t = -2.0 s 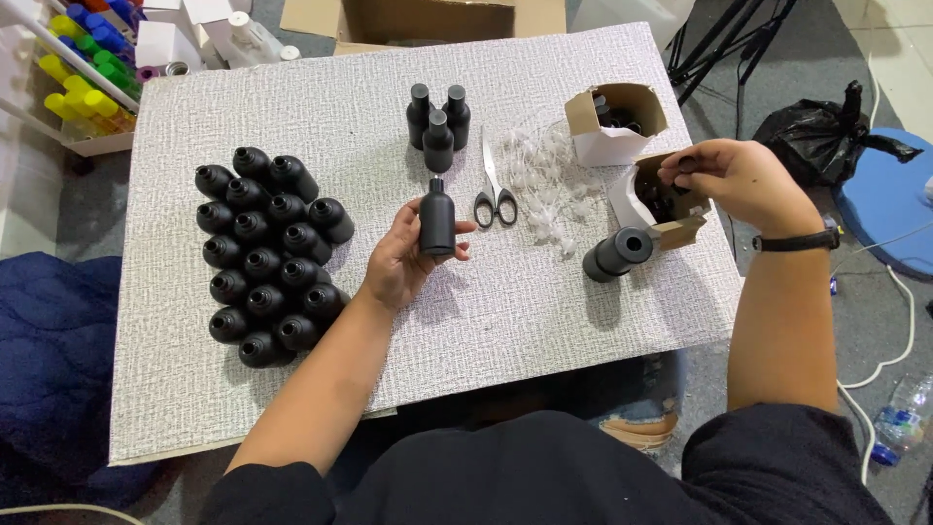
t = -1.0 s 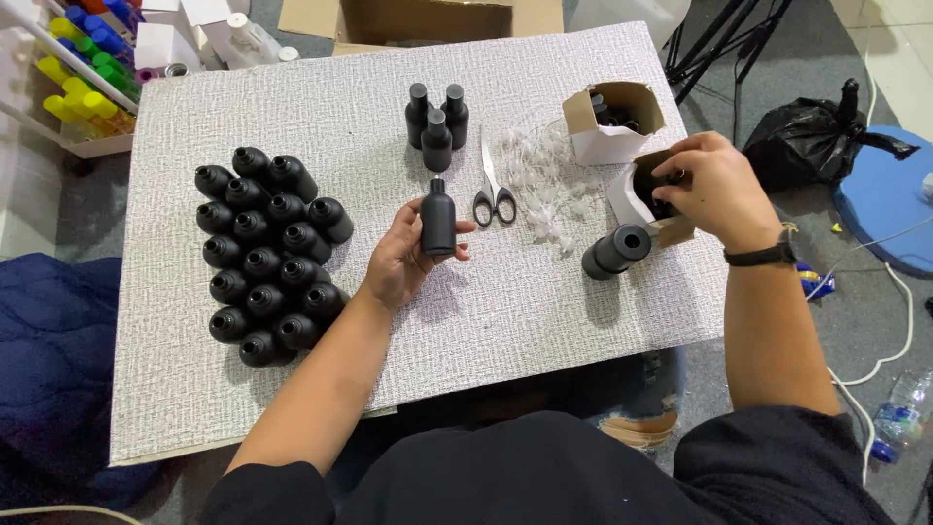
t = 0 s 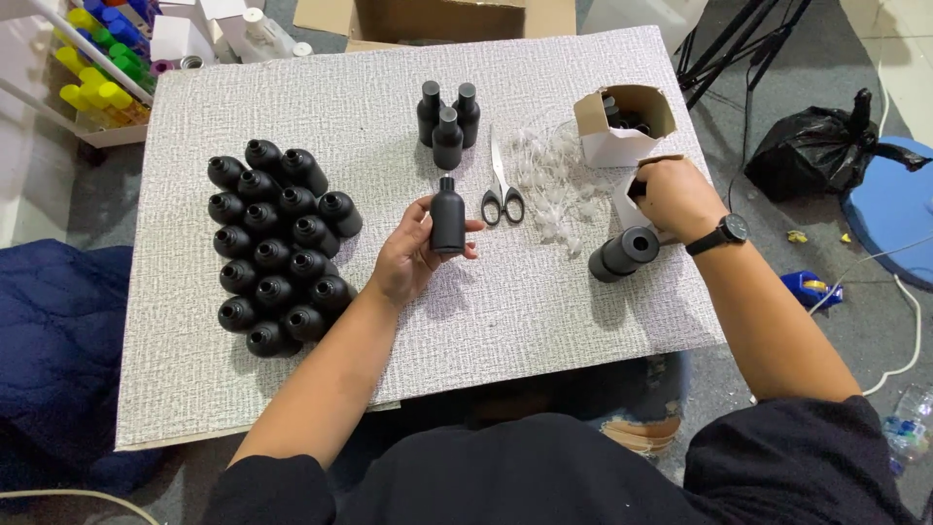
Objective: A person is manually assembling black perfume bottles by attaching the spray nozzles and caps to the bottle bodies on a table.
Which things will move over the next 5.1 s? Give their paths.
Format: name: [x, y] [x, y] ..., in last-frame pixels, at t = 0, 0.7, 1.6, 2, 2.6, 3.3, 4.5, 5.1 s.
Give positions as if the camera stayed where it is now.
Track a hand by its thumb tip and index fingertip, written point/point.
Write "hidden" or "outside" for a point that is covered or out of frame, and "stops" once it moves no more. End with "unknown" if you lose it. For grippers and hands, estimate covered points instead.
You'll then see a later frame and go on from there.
open white cardboard box of black parts: [646, 201] [646, 201] [646, 201] [646, 201] [646, 201] [646, 201] [697, 177] [505, 279]
left hand: [428, 218]/[442, 200] [433, 220]/[447, 203] [439, 222]/[461, 207] [439, 222]/[462, 206] [456, 235]/[444, 201] [472, 240]/[453, 203] [461, 228]/[442, 195] [448, 239]/[444, 201]
right hand: [644, 198]/[642, 189] [669, 178]/[664, 162] [638, 197]/[643, 196] [640, 193]/[639, 189] [667, 188]/[663, 177] [663, 202]/[654, 170] [745, 164]/[741, 151] [524, 231]/[522, 222]

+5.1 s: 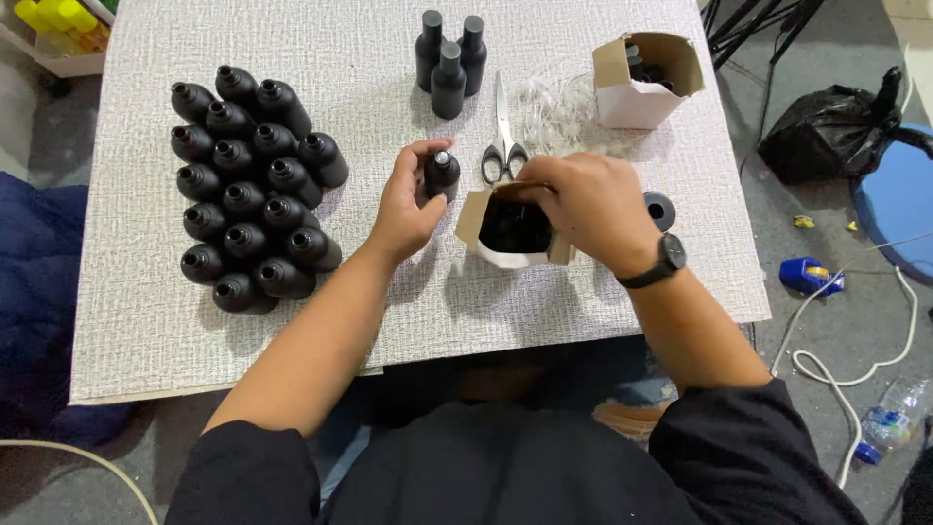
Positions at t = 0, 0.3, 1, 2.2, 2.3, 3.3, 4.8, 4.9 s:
left hand: [445, 195]/[443, 150] [456, 232]/[440, 177] [506, 261]/[496, 173] [512, 261]/[500, 178] [511, 258]/[500, 178] [514, 264]/[502, 181] [513, 258]/[514, 172] [488, 249]/[498, 188]
right hand: [530, 190]/[528, 179] [527, 188]/[521, 173] [501, 241]/[493, 227] [500, 235]/[490, 233] [499, 236]/[490, 232] [509, 221]/[495, 207] [527, 247]/[548, 193] [529, 246]/[552, 192]

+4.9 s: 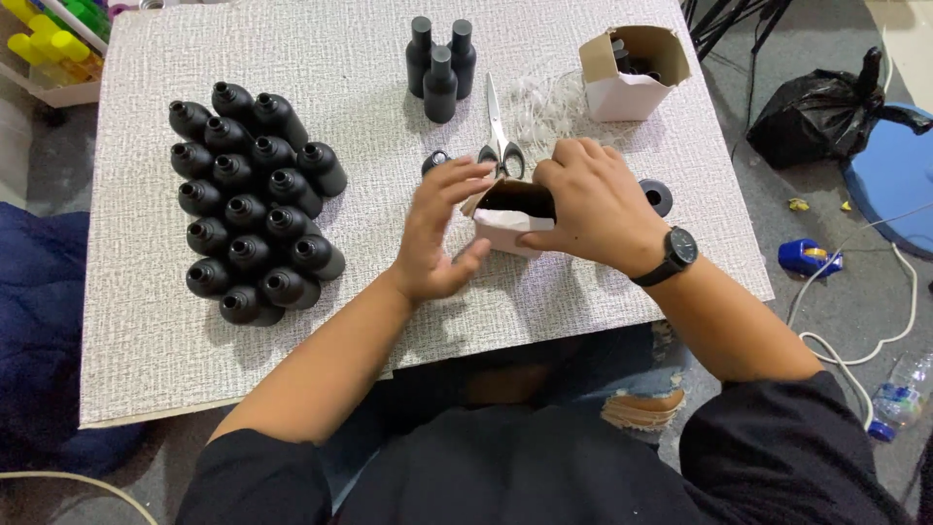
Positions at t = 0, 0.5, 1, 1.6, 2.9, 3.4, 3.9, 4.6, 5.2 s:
black perfume bottle: [436, 168] [436, 168] [440, 177] [437, 169] [434, 183] [439, 189] [437, 188] stops
open white cardboard box of black parts: [513, 216] [687, 117] [672, 159] stops
left hand: [486, 245]/[493, 185] [452, 192]/[417, 145] [457, 203]/[436, 155] [454, 181]/[428, 151] [436, 166]/[441, 160] [444, 174]/[447, 168] [442, 174]/[446, 167] [450, 178]/[449, 168] [461, 182]/[438, 160]
right hand: [527, 242]/[545, 188] [670, 144]/[749, 87] [656, 170]/[736, 155] [673, 109]/[704, 97] [468, 151]/[466, 135] [482, 141]/[468, 131] [482, 141]/[467, 124] [491, 142]/[469, 139] [492, 132]/[472, 132]

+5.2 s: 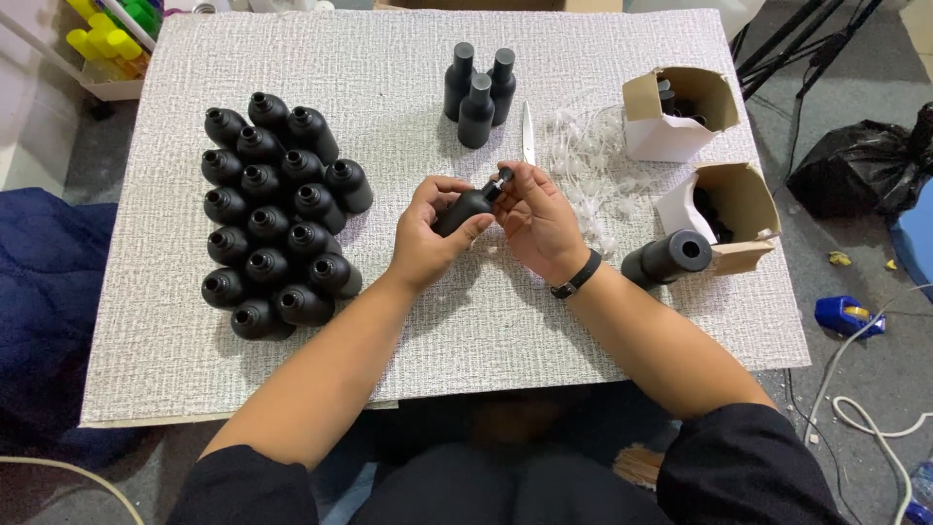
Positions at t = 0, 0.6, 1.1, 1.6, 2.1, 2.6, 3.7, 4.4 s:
black perfume bottle: [462, 213] [468, 222] [467, 221] [467, 223] [466, 224] [465, 225] [454, 189] [439, 184]
left hand: [488, 215]/[466, 190] [480, 209]/[474, 201] [475, 204]/[470, 200] [474, 202]/[469, 205] [476, 202]/[470, 208] [473, 201]/[467, 209] [475, 202]/[441, 173] [441, 201]/[404, 150]
right hand: [524, 165]/[504, 163] [514, 173]/[506, 159] [518, 171]/[515, 167] [517, 173]/[513, 172] [516, 175]/[511, 174] [507, 177]/[502, 174] [518, 167]/[510, 154] [526, 171]/[521, 155]

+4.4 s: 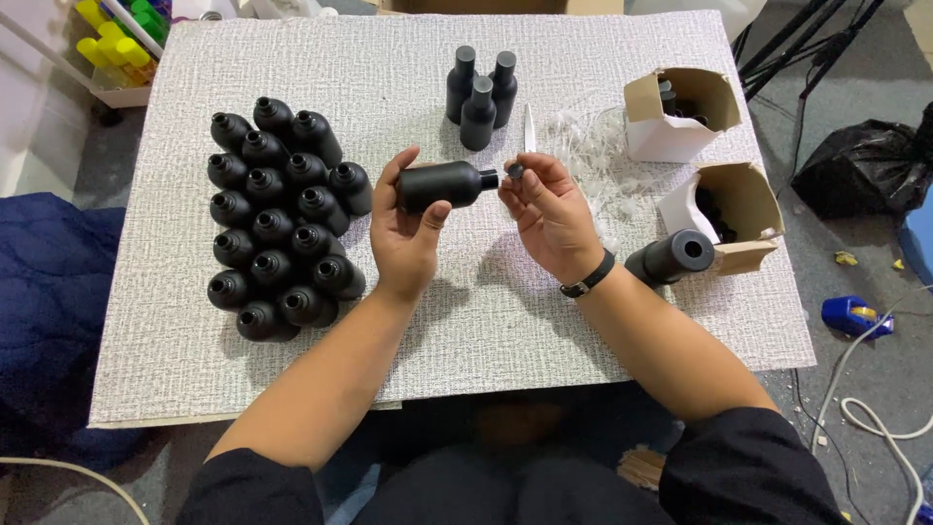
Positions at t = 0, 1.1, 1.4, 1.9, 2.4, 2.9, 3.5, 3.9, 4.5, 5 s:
small black spray nozzle head: [515, 171] [507, 179] stops
left hand: [443, 203]/[406, 153] [466, 213]/[423, 156] [465, 209]/[422, 155] [451, 205]/[417, 161] [451, 201]/[419, 162] [457, 203]/[422, 163] [458, 204]/[421, 164] [458, 202]/[422, 164] [458, 202]/[423, 165] [467, 206]/[447, 179]
right hand: [528, 173]/[523, 156] [523, 178]/[517, 167] [520, 179]/[516, 168] [523, 176]/[513, 167] [524, 176]/[512, 165] [520, 179]/[509, 167] [520, 179]/[511, 169] [516, 179]/[509, 169] [513, 179]/[509, 172] [519, 180]/[521, 179]

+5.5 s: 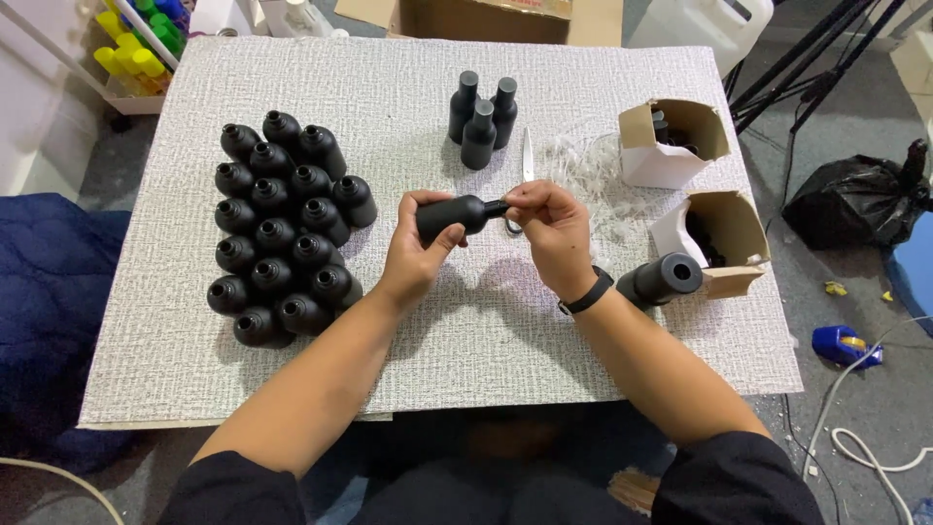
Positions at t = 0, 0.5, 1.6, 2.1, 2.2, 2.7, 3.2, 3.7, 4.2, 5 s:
black perfume bottle: [453, 217] [466, 233] [457, 232] [458, 227] [462, 225] [465, 201] [474, 202] [476, 206] [478, 205] [467, 206]
small black spray nozzle head: [503, 206] [499, 205] [487, 203] [486, 198] [491, 195] [481, 163] [484, 159] [485, 160] [473, 169] [462, 164]
left hand: [461, 227]/[448, 200] [493, 243]/[480, 228] [480, 237]/[469, 229] [480, 230]/[470, 223] [484, 229]/[474, 219] [468, 220]/[461, 184] [480, 228]/[454, 211] [476, 224]/[456, 206] [478, 217]/[457, 197] [475, 217]/[454, 177]
right hand: [506, 206]/[512, 204] [506, 198]/[506, 199] [492, 197]/[497, 214] [494, 193]/[496, 210] [503, 188]/[501, 200] [480, 216]/[478, 178] [492, 211]/[483, 180] [497, 204]/[486, 178] [464, 233]/[480, 174] [466, 244]/[471, 189]

